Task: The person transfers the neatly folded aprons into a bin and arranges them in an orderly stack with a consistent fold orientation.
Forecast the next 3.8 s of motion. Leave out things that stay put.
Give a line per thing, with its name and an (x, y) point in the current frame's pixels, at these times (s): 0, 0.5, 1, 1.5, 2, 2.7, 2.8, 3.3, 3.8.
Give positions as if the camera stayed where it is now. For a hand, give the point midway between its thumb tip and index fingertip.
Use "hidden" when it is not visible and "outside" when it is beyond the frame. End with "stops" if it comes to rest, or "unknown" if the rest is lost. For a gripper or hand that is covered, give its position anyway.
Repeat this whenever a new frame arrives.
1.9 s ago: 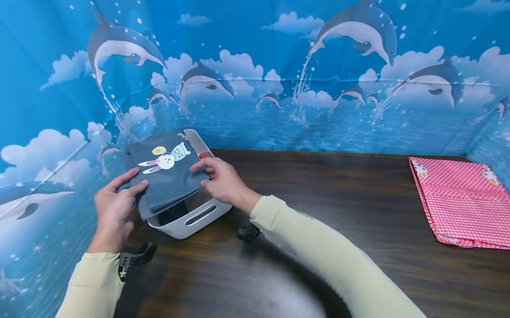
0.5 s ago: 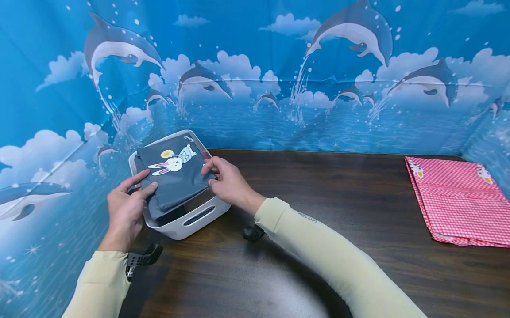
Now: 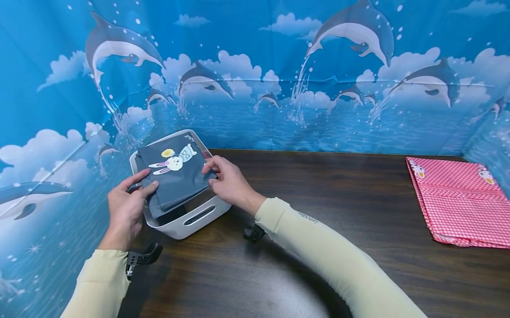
gray folded apron with rabbit print: (175, 173) (172, 169) (189, 186) stops
pink checkered folded apron: (463, 200) (463, 200) (463, 200) (463, 200) (463, 200) (463, 200) (465, 196) (465, 195) (434, 195)
left hand: (146, 174) (143, 171) (144, 172) (192, 172) (231, 187) (234, 192) stops
right hand: (200, 176) (198, 172) (210, 170) (255, 168) (339, 162) (445, 190) (445, 196) (439, 198) (411, 198)

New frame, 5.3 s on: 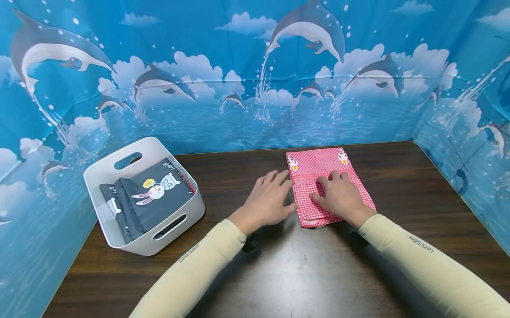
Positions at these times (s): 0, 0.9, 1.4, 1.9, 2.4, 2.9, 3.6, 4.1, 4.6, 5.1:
pink checkered folded apron: (326, 184) (311, 186) (287, 191) (286, 191) (289, 191) (289, 193) (290, 195) (290, 198) stops
left hand: (289, 192) (287, 205) (263, 212) (262, 205) (255, 190) (254, 190) (247, 188) (250, 188) (258, 191) (261, 201)
right hand: (310, 189) (295, 193) (273, 198) (284, 191) (314, 185) (311, 190) (311, 192) (310, 190) (309, 194) (309, 198)

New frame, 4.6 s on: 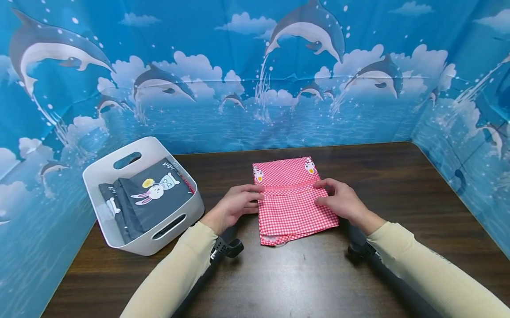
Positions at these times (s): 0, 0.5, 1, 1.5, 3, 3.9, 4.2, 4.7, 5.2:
pink checkered folded apron: (292, 198) (293, 198) (293, 198) (290, 188) (267, 152) (194, 169) (169, 176) (138, 184) (134, 187)
left hand: (257, 191) (260, 201) (259, 201) (254, 188) (224, 152) (152, 168) (125, 177) (92, 187) (88, 193)
right hand: (308, 194) (309, 198) (309, 198) (307, 187) (287, 148) (213, 154) (191, 163) (166, 173) (161, 174)

